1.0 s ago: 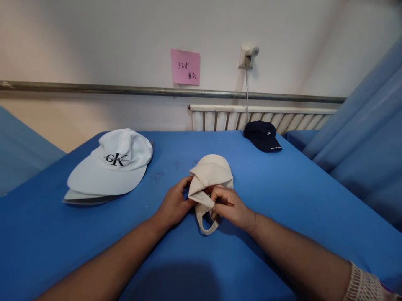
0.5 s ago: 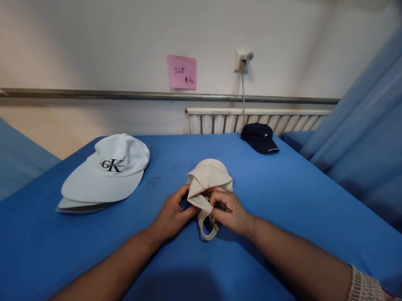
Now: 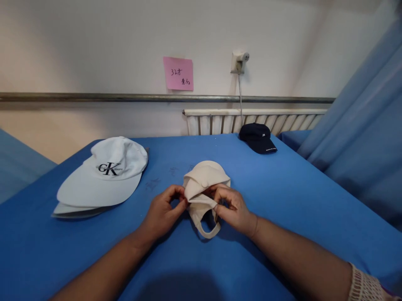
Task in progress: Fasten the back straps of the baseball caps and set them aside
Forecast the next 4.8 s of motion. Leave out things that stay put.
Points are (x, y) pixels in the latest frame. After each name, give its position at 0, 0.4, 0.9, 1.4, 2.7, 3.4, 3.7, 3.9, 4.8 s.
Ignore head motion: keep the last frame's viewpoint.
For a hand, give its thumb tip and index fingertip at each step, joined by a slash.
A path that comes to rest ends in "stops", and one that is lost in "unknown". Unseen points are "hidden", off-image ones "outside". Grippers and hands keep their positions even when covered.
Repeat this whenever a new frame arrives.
beige baseball cap: (206, 189) (204, 188) (204, 186) (200, 185) (205, 188) (204, 189) (203, 191) (203, 191) (201, 198)
left hand: (188, 200)/(188, 198) (187, 203)/(191, 188) (189, 202)/(192, 187) (179, 189)/(177, 179) (181, 194)/(180, 184) (185, 205)/(191, 201) (182, 203)/(187, 201) (182, 203)/(187, 200) (187, 221)/(176, 226)
right hand: (214, 208)/(218, 211) (216, 191)/(216, 187) (214, 197)/(213, 191) (228, 204)/(228, 204) (220, 203)/(227, 207) (216, 209)/(218, 211) (215, 214)/(218, 216) (214, 215)/(218, 217) (222, 195)/(219, 185)

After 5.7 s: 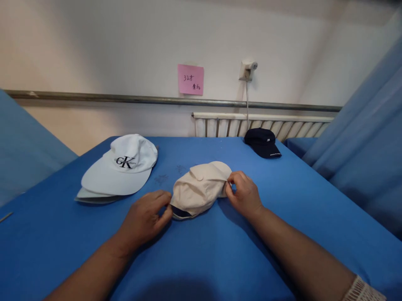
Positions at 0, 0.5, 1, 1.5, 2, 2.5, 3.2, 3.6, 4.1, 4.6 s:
beige baseball cap: (199, 189) (203, 192) (203, 193) (201, 193) (201, 191) (198, 195) (198, 188) (209, 165) (198, 168) (196, 174)
right hand: (229, 184)/(228, 184) (230, 186)/(230, 187) (224, 195)/(226, 199) (228, 193)/(229, 196) (226, 195)/(228, 199) (235, 181)/(237, 179) (236, 177)/(237, 181) (237, 175)/(238, 175) (226, 184)/(227, 184) (222, 187)/(225, 188)

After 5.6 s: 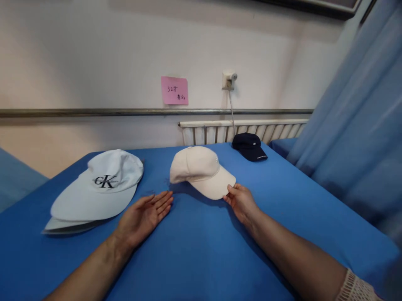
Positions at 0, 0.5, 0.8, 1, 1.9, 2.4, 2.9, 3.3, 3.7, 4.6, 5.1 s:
beige baseball cap: (201, 171) (285, 165) (282, 169) (281, 169) (279, 169) (279, 171) (281, 174) stops
white CK baseball cap: (104, 183) (104, 183) (104, 183) (104, 183) (104, 183) (104, 183) (104, 183) (104, 183) (106, 185) (189, 229) (209, 206)
left hand: (157, 198)/(167, 191) (167, 202)/(171, 195) (169, 203)/(173, 196) (170, 204)/(173, 196) (175, 204)/(176, 199) (175, 204)/(177, 200) (178, 209)/(180, 205) (149, 197)/(146, 188) (91, 194)/(65, 195) (141, 217)/(135, 211) (170, 188)/(163, 175)
right hand: (226, 184)/(230, 188) (299, 188)/(305, 191) (300, 191)/(304, 190) (296, 190)/(302, 189) (289, 192)/(294, 192) (287, 195)/(292, 195) (288, 200)/(294, 193) (206, 213)/(204, 204) (208, 224)/(202, 219) (224, 196)/(224, 172) (224, 186)/(226, 189)

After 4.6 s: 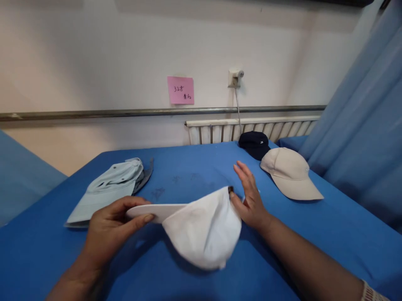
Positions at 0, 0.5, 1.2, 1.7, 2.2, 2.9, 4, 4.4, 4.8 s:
white CK baseball cap: (200, 226) (217, 204) (206, 180) (204, 183) (198, 179) (198, 178) (196, 180) stops
left hand: (153, 213)/(147, 207) (179, 186)/(171, 173) (176, 178)/(179, 176) (217, 225)/(228, 216) (202, 205)/(204, 193) (205, 207)/(209, 200) (206, 212)/(214, 204) (207, 213)/(215, 202) (208, 213)/(213, 199)
right hand: (232, 194)/(232, 170) (231, 184)/(234, 188) (233, 185)/(232, 178) (224, 197)/(224, 196) (221, 206)/(220, 201) (218, 204)/(218, 206) (214, 209)/(216, 207) (213, 211)/(215, 205) (216, 203)/(216, 206)

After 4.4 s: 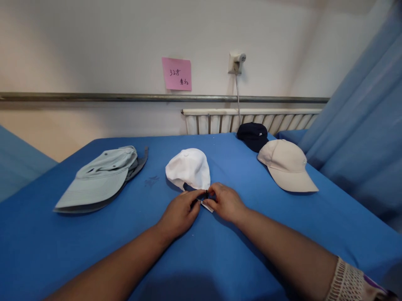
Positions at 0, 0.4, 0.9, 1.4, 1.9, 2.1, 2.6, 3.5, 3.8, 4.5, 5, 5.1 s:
left hand: (199, 202)/(208, 192) (200, 203)/(206, 189) (199, 200)/(203, 190) (200, 200)/(205, 192) (201, 202)/(206, 192) (193, 196)/(193, 185) (195, 209)/(202, 204) (198, 203)/(199, 209) (206, 220)/(208, 223) (204, 220)/(206, 224) (201, 203)/(201, 210) (200, 204)/(201, 210)
right hand: (206, 201)/(208, 195) (209, 193)/(209, 196) (211, 198)/(203, 193) (209, 203)/(205, 202) (208, 207)/(207, 203) (209, 202)/(209, 199) (210, 198)/(209, 194) (210, 203)/(207, 201) (210, 200)/(209, 197) (211, 201)/(208, 197) (209, 204)/(205, 202) (208, 206)/(205, 204)

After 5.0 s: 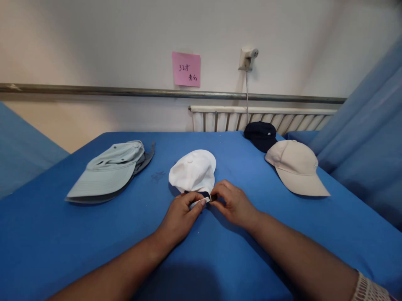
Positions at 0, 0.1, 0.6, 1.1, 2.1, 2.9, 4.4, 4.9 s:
left hand: (207, 200)/(206, 207) (206, 200)/(206, 207) (206, 203)/(205, 211) (205, 205)/(205, 212) (205, 206)/(206, 213) (204, 204)/(205, 207) (201, 202)/(204, 196) (205, 203)/(207, 203)
right hand: (214, 202)/(211, 199) (213, 203)/(210, 201) (212, 206)/(209, 204) (212, 207)/(208, 206) (209, 208)/(209, 207) (212, 206)/(209, 205) (215, 199)/(215, 198) (210, 205)/(209, 204)

